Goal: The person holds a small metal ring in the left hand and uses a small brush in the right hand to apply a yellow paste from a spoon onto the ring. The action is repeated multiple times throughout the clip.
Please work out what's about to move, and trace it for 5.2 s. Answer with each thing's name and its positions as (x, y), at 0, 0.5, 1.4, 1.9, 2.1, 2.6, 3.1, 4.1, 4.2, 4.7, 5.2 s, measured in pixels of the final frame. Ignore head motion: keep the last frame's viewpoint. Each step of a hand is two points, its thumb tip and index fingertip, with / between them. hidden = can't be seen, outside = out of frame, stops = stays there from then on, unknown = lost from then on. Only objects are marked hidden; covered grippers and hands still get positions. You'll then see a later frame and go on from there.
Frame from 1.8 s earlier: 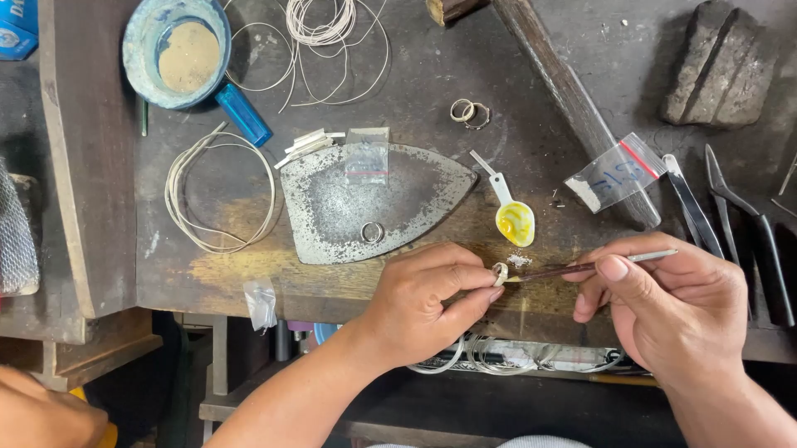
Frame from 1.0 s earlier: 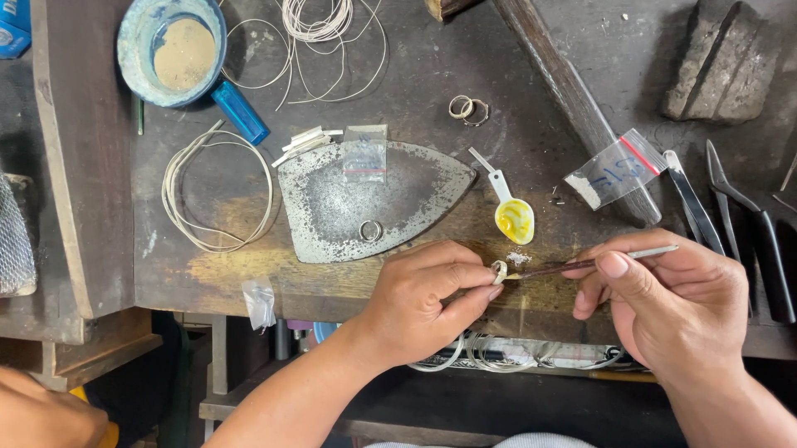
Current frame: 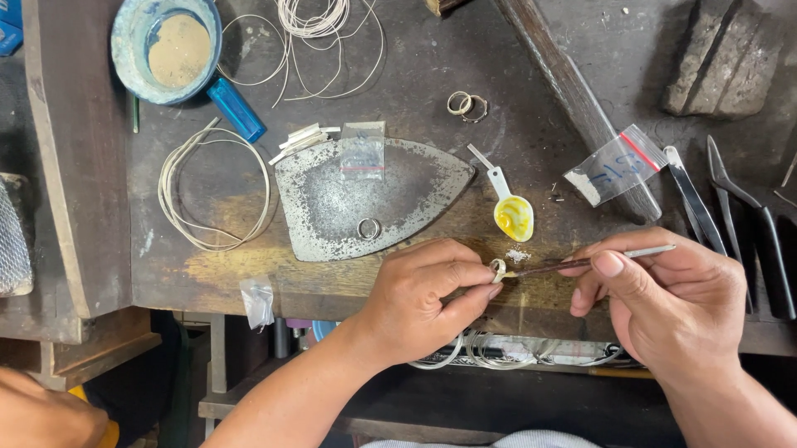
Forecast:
small thin paintbrush: (588, 261) (588, 262) (593, 265) (592, 264) (592, 266) (598, 267) (572, 316) (635, 323) (646, 297) (604, 268) (599, 268)
right hand: (601, 260)/(593, 259) (601, 258)/(591, 258) (612, 261)/(600, 261) (611, 262)/(600, 259) (609, 264)/(600, 260) (614, 262)/(604, 262) (584, 333)/(574, 334) (641, 340)/(633, 325) (666, 315)/(655, 288) (622, 258)/(615, 269) (615, 261)/(606, 262)

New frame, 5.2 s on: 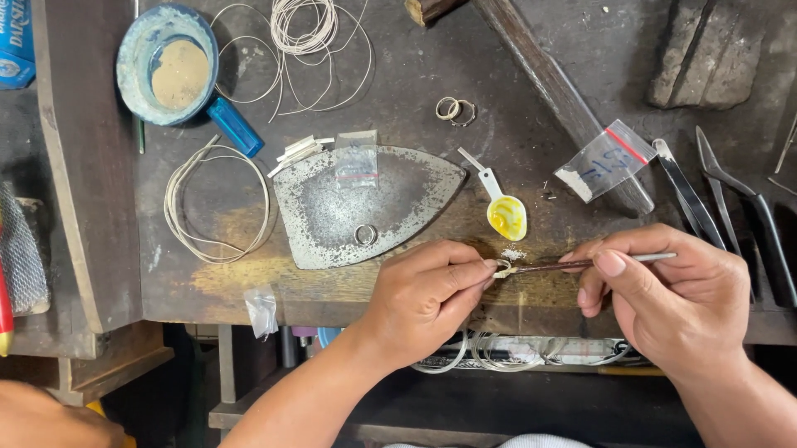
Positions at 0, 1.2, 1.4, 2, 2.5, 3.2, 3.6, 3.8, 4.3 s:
small silver ring: (502, 269) (490, 284) (489, 284) (489, 284) (451, 250) (527, 294) (536, 297) (545, 302) (537, 344)
small thin paintbrush: (589, 263) (581, 274) (580, 273) (594, 274) (603, 230) (534, 261) (539, 262) (545, 261) (551, 298)
left hand: (489, 275)/(496, 269) (480, 278)/(492, 270) (480, 277)/(492, 270) (479, 276)/(491, 270) (448, 271)/(448, 253) (522, 315)/(519, 298) (533, 315)/(536, 302) (539, 316)/(545, 302) (514, 337)/(528, 297)
right hand: (605, 254)/(596, 256) (599, 267)/(593, 270) (598, 265)/(591, 268) (620, 265)/(608, 266) (637, 255)/(607, 218) (535, 306)/(529, 252) (540, 300)/(531, 258) (543, 295)/(537, 259) (544, 327)/(545, 312)

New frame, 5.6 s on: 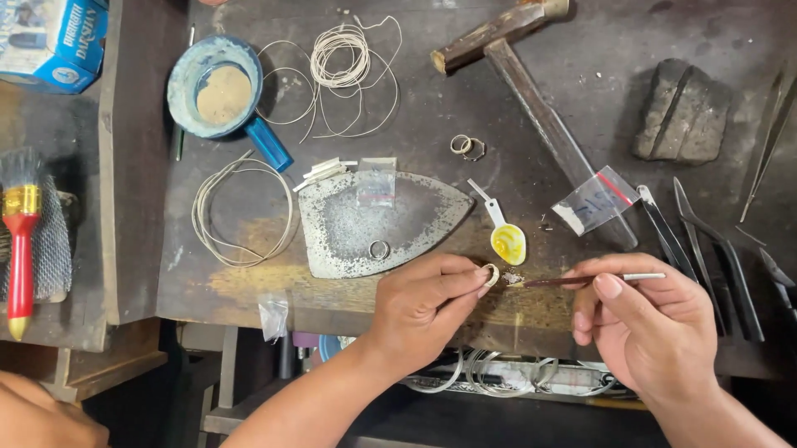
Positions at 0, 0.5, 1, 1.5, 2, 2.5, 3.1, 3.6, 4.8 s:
small silver ring: (489, 275) (492, 276) (492, 276) (492, 276) (492, 280) (493, 278) (496, 285) (495, 286) (490, 293)
small thin paintbrush: (588, 280) (577, 281) (576, 281) (577, 282) (589, 283) (594, 285) (597, 296) (592, 288) (621, 284)
right hand: (602, 284)/(585, 272) (589, 286)/(573, 272) (592, 286)/(574, 271) (592, 285)/(576, 273) (609, 286)/(589, 277) (613, 288)/(594, 277) (613, 295)/(596, 289) (612, 290)/(596, 284) (648, 281)/(618, 285)

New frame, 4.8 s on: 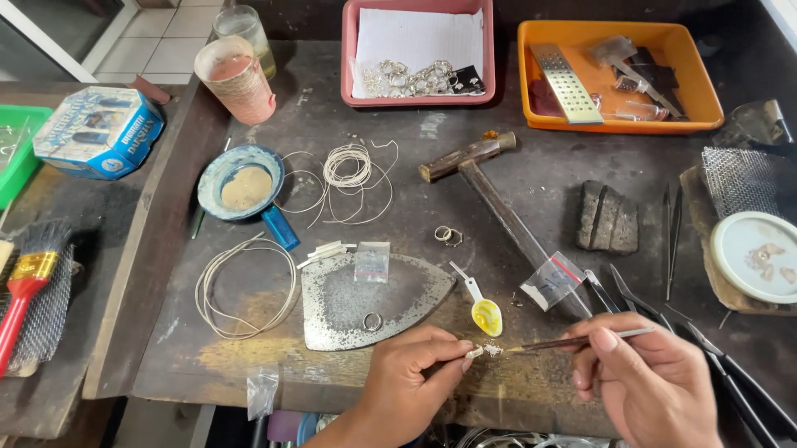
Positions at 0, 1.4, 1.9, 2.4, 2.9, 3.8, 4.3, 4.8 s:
small thin paintbrush: (580, 341) (559, 355) (582, 336) (577, 333) (580, 336) (579, 329) (550, 311) (542, 310)
right hand: (600, 336)/(579, 344) (556, 363)/(542, 347) (581, 337)/(567, 330) (575, 334)/(563, 328) (577, 340)/(565, 328) (574, 328)/(567, 317) (549, 310)/(544, 305) (538, 307)/(533, 306)

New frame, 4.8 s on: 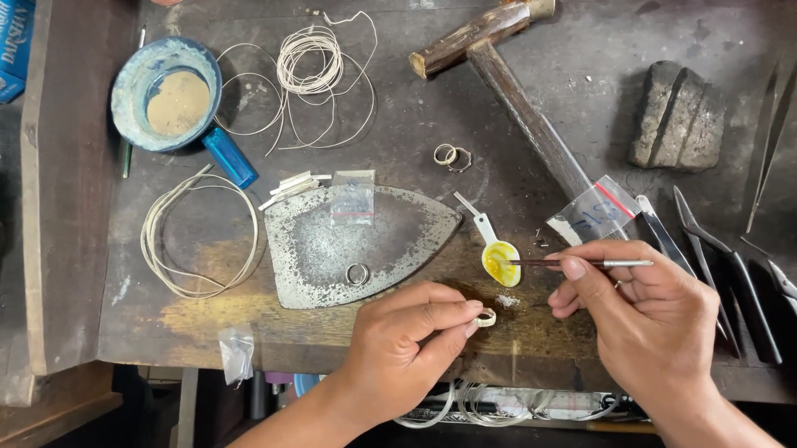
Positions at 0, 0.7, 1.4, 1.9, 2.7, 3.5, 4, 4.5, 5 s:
small thin paintbrush: (575, 263) (575, 264) (575, 270) (597, 297) (600, 301) (604, 303) (602, 304) (583, 273) (571, 269)
right hand: (569, 258)/(563, 256) (569, 260)/(564, 257) (572, 268)/(566, 262) (605, 296)/(591, 288) (609, 300)/(596, 292) (611, 302)/(599, 297) (608, 301)/(598, 298) (582, 267)/(574, 264) (568, 262)/(561, 259)

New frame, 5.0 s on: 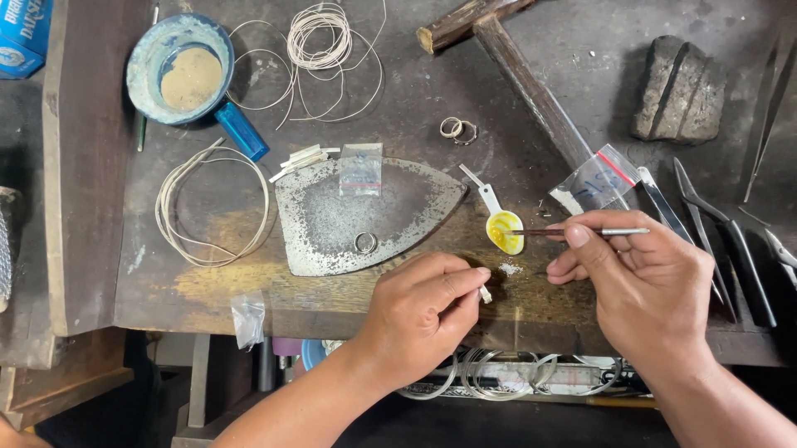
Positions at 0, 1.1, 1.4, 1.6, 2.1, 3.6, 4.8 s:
small thin paintbrush: (574, 233) (596, 274) (580, 279) (577, 281) (575, 281) (597, 258) (599, 263)
right hand: (572, 226)/(565, 224) (609, 267)/(603, 270) (592, 276)/(583, 275) (586, 278)/(575, 275) (584, 278)/(576, 271) (603, 254)/(595, 257) (613, 259)/(601, 256)

